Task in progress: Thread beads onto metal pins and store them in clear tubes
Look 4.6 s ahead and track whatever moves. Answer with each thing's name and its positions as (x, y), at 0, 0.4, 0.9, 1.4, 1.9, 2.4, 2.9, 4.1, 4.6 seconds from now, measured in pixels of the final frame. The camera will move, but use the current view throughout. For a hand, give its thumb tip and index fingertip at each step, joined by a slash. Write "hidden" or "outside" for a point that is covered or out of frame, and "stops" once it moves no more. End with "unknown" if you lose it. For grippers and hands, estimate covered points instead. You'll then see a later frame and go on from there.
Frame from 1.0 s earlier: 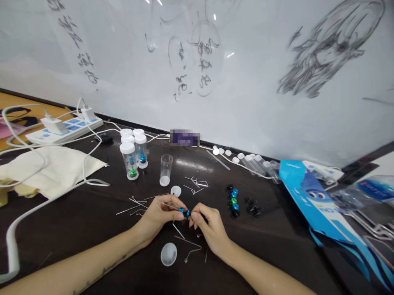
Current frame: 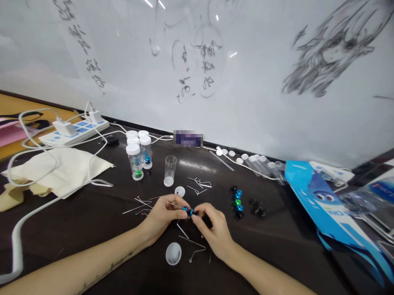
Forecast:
right hand: (194, 215)/(194, 217) (196, 212)/(195, 226) (194, 215)/(194, 217) (194, 214)/(194, 210) (198, 208)/(196, 221) (197, 211)/(195, 217) (193, 213)/(196, 215) (194, 213)/(196, 218) (193, 218)/(196, 209)

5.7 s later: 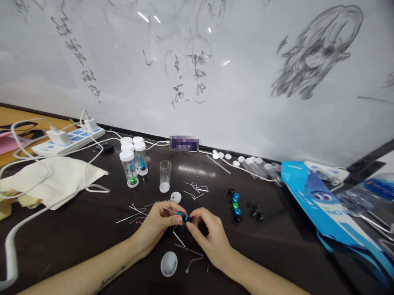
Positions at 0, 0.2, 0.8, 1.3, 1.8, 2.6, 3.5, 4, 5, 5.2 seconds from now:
right hand: (189, 223)/(190, 223) (190, 222)/(191, 228) (188, 223)/(190, 224) (189, 223)/(189, 218) (189, 221)/(190, 225) (189, 222)/(190, 223) (189, 221)/(192, 229) (192, 218)/(194, 236) (198, 215)/(191, 217) (201, 214)/(191, 215)

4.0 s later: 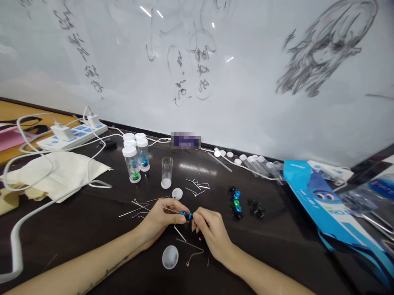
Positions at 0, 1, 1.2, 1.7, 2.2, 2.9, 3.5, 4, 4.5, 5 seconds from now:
left hand: (188, 220)/(187, 212) (186, 212)/(185, 206) stops
right hand: (194, 214)/(195, 231) (200, 211)/(193, 212) (203, 210)/(192, 211) (203, 208)/(192, 211) (198, 210)/(194, 225) (192, 214)/(192, 217) (192, 214)/(192, 213) (192, 214)/(191, 217) (193, 214)/(194, 224) (192, 216)/(192, 216)

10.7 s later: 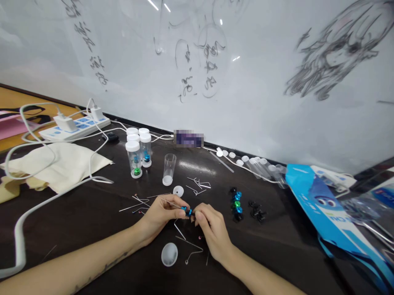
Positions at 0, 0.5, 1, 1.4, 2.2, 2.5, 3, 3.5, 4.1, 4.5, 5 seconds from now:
right hand: (197, 211)/(194, 222) (203, 209)/(193, 213) (204, 209)/(194, 215) (194, 213)/(194, 221) (193, 214)/(193, 221) (195, 214)/(193, 214) (192, 215)/(193, 218) (192, 215)/(192, 216) (193, 215)/(193, 219) (194, 214)/(194, 222) (195, 213)/(195, 226)

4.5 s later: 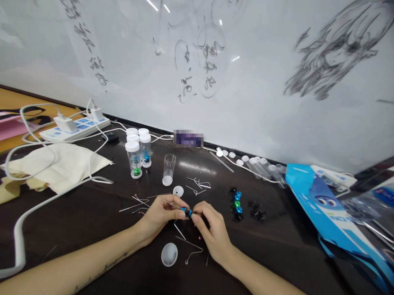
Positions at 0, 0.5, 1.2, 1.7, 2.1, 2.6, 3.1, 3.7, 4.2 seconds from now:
right hand: (194, 214)/(194, 222) (195, 213)/(195, 227) (195, 213)/(194, 226) (194, 213)/(193, 223) (199, 211)/(193, 219) (199, 214)/(192, 217) stops

